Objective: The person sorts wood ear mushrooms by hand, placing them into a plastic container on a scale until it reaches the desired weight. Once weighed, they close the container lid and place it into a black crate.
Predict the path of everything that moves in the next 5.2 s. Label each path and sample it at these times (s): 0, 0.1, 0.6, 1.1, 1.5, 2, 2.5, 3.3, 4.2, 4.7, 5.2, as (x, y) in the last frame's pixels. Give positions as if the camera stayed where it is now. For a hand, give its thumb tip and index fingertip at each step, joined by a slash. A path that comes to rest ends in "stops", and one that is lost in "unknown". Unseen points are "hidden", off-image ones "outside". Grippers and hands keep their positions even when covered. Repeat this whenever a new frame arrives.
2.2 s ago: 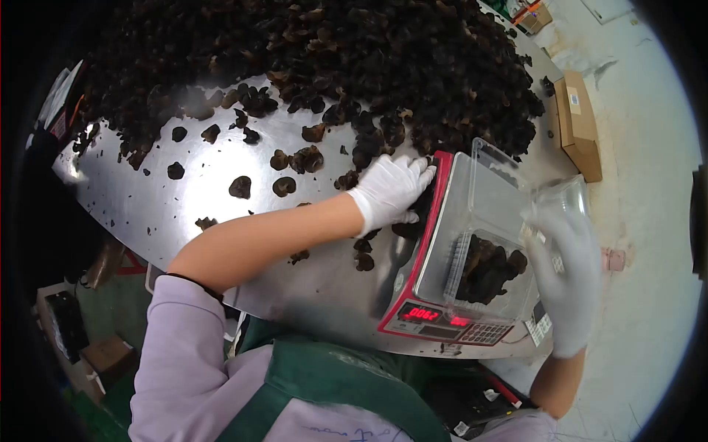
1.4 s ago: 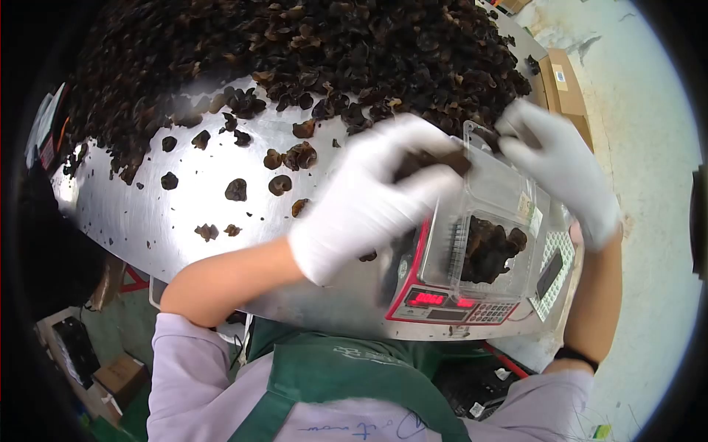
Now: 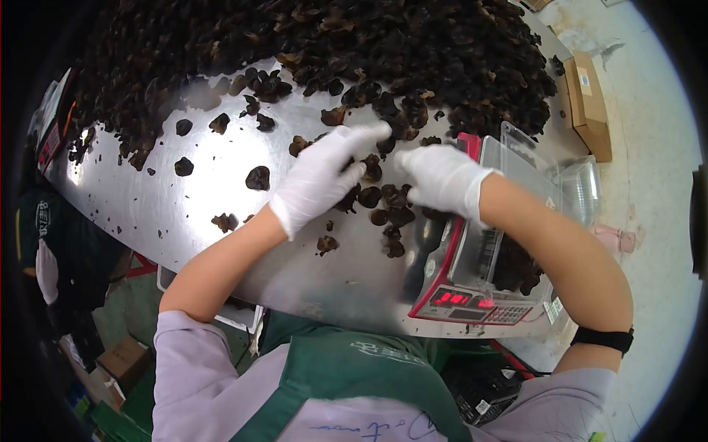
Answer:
handful of wood ear mushrooms: (396, 201) (393, 202) (523, 212) hidden hidden hidden hidden hidden hidden hidden hidden
handful of wood ear mushrooms: (354, 175) (369, 188) (379, 206) (548, 274) hidden hidden hidden hidden hidden hidden hidden
handful of wood ear mushrooms: hidden hidden hidden hidden (395, 236) (409, 187) (388, 178) (549, 264) hidden hidden hidden
handful of wood ear mushrooms: hidden hidden hidden hidden hidden hidden hidden hidden (417, 117) (418, 105) (508, 240)
left hand: (363, 165)/(385, 129) (366, 194)/(390, 168) (396, 217)/(398, 207) (540, 300)/(566, 272) (400, 235)/(413, 209) (409, 193)/(418, 175) (380, 190)/(380, 176) (531, 274)/(564, 243) (397, 132)/(405, 124) (414, 104)/(420, 92) (502, 228)/(536, 212)
right hand: (419, 193)/(411, 174) (405, 221)/(390, 192) (522, 223)/(519, 202) (547, 298)/(559, 253) (561, 244)/(564, 217) (447, 218)/(436, 201) (405, 141)/(384, 126) (563, 278)/(571, 238) (581, 286)/(589, 268) (554, 288)/(558, 271) (555, 288)/(555, 274)

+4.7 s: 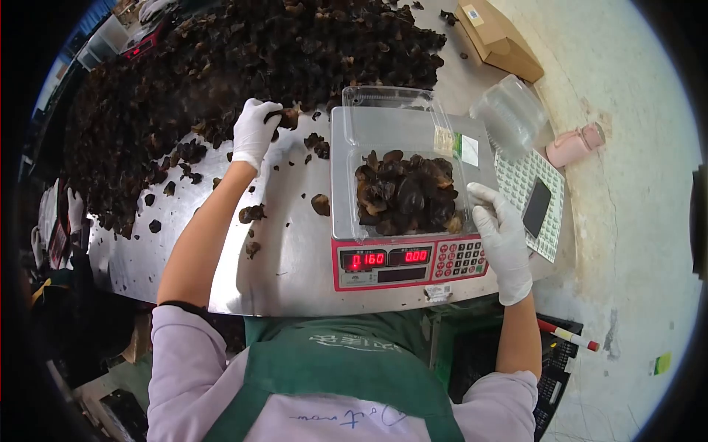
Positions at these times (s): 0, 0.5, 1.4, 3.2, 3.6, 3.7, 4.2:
clear plastic clamshell container: (403, 177) (403, 177) (394, 191) (525, 431) hidden hidden hidden
handful of wood ear mushrooms: (282, 117) (351, 175) hidden hidden hidden hidden hidden
left hand: (278, 118)/(279, 107) (341, 169)/(363, 137) (312, 197)/(316, 184) (424, 348)/(425, 330) (393, 329)/(402, 319) (382, 330)/(390, 319) (248, 280)/(254, 270)
right hand: (476, 208)/(473, 188) (472, 206)/(466, 192) (457, 210)/(462, 195) (531, 437)/(529, 431) (535, 433)/(539, 433) (575, 401)/(582, 397) (512, 132)/(513, 126)

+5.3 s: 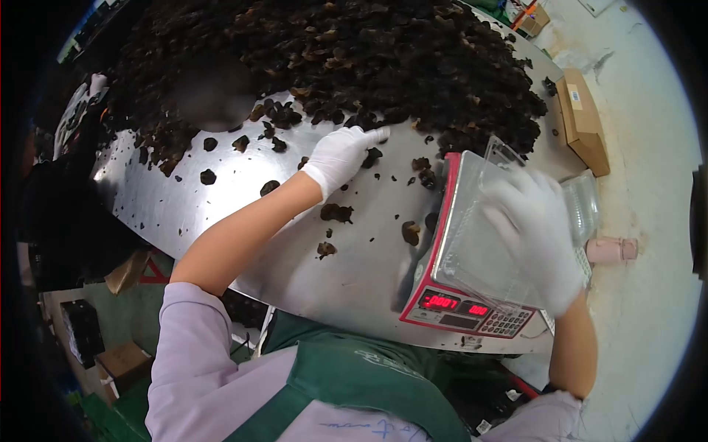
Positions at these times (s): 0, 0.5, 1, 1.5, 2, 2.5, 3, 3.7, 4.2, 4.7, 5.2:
handful of wood ear mushrooms: hidden hidden hidden hidden (254, 176) (266, 180) (277, 168) (293, 153) (481, 234) hidden hidden
handful of wood ear mushrooms: hidden hidden hidden hidden hidden (344, 151) (338, 95) (357, 86) (535, 260) hidden hidden
left hand: (364, 156)/(380, 139) (395, 215)/(400, 200) (436, 221)/(447, 205) (420, 240)/(427, 226) (267, 178)/(266, 167) (273, 183)/(275, 175) (296, 122)/(290, 95) (283, 163)/(296, 151) (479, 239)/(507, 222) (359, 162)/(369, 146) (285, 133)/(285, 129)
right hand: (487, 213)/(485, 198) (432, 177)/(423, 163) (531, 263)/(527, 246) (480, 317)/(488, 306) (348, 167)/(348, 164) (348, 154)/(343, 144) (342, 96)/(337, 83) (368, 94)/(355, 83) (537, 277)/(534, 251) (526, 310)/(530, 285) (380, 142)/(373, 137)

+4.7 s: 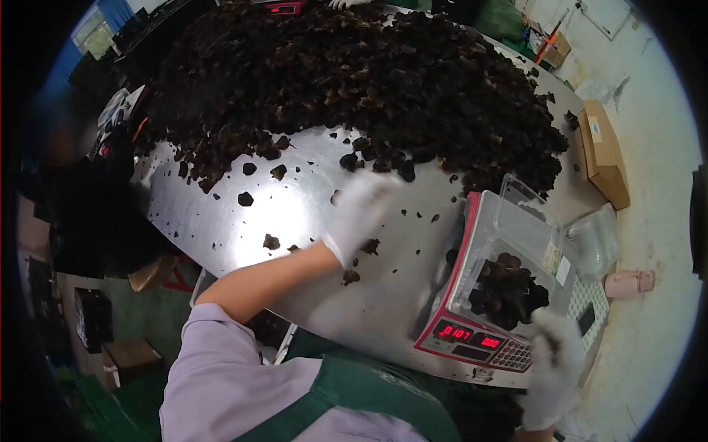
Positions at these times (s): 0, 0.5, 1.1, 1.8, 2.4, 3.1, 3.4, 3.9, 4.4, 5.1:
handful of wood ear mushrooms: hidden hidden (385, 193) (390, 178) (483, 185) (457, 160) (548, 279) hidden hidden hidden
handful of wood ear mushrooms: hidden (315, 162) (315, 156) (315, 150) (382, 186) (376, 167) (402, 169) (531, 291) hidden hidden
left hand: (387, 198)/(396, 184) (320, 166)/(321, 162) (352, 198)/(359, 197) (322, 156)/(335, 146) (378, 197)/(379, 192) (386, 179)/(390, 161) (413, 179)/(416, 175) (510, 318)/(532, 298) (425, 230)/(427, 223) (339, 200)/(345, 170)
right hand: (531, 340)/(535, 316) (406, 182)/(400, 176) (388, 195)/(390, 189) (392, 183)/(389, 173) (466, 183)/(469, 187) (455, 172)/(457, 165) (536, 288)/(537, 273) (561, 316)/(559, 295) (505, 194)/(501, 185) (502, 203)/(501, 203)

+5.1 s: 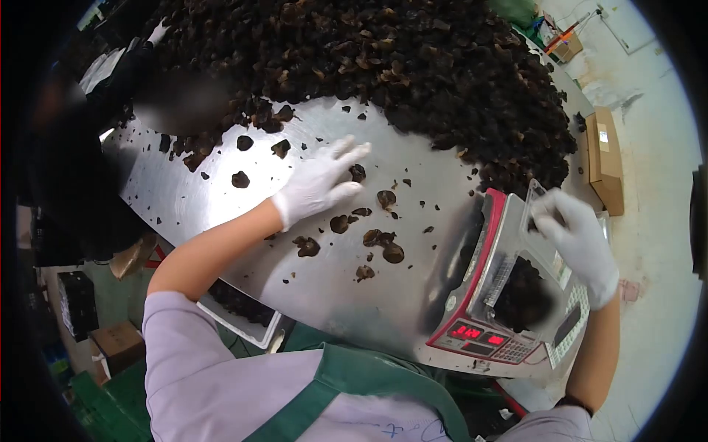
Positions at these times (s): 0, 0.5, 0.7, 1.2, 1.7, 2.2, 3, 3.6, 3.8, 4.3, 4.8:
wood ear mushroom scraps: (371, 234) (371, 234) (371, 234) (373, 219) (224, 263) hidden hidden hidden hidden hidden hidden
heap of wood ear mushrooms: hidden hidden hidden hidden hidden (358, 118) (395, 100) (365, 204) (347, 186) stops
left hand: (357, 188)/(365, 153) (303, 256)/(296, 215) (306, 271)/(283, 213) (381, 200)/(383, 152) (153, 271)/(180, 200) (183, 139)/(220, 99) (397, 70)/(380, 57) (315, 246)/(321, 220) (300, 250)/(297, 222) (341, 315)/(342, 291) (285, 257)/(288, 244)
right hand: (540, 221)/(538, 219) (420, 333)/(434, 288) (402, 249)/(440, 229) (405, 183)/(405, 166) (217, 290)/(220, 265) (223, 299)/(218, 257) (413, 82)/(430, 84) (404, 246)/(419, 214) (393, 213)/(412, 181) (399, 264)/(400, 240) (362, 263)/(361, 254)

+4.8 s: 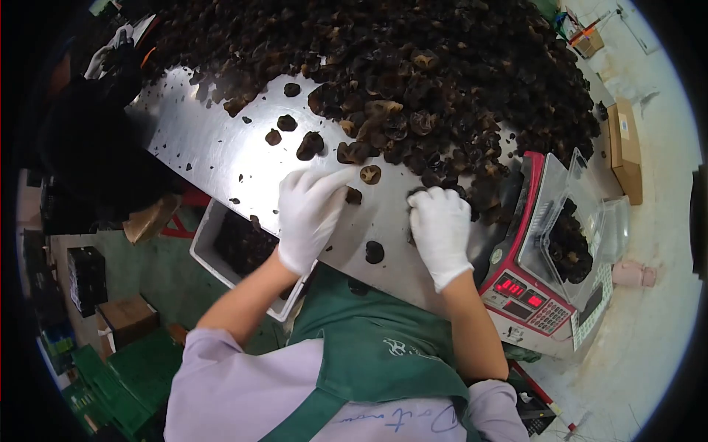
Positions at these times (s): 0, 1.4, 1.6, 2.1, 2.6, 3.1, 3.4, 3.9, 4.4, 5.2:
left hand: (338, 191)/(346, 174) (357, 186)/(364, 173) (408, 170)/(412, 157) (226, 216)/(222, 187) (361, 303)/(365, 291) (345, 299)/(345, 296) (408, 263)/(420, 246) (374, 183)/(372, 173) (350, 138)/(343, 139) (265, 193)/(263, 173)
right hand: (412, 208)/(411, 199) (436, 172)/(447, 155) (443, 172)/(451, 166) (467, 183)/(472, 174) (405, 270)/(401, 245) (428, 252)/(429, 249) (446, 252)/(465, 220) (417, 229)/(419, 205) (418, 222)/(419, 200) (372, 211)/(362, 192)

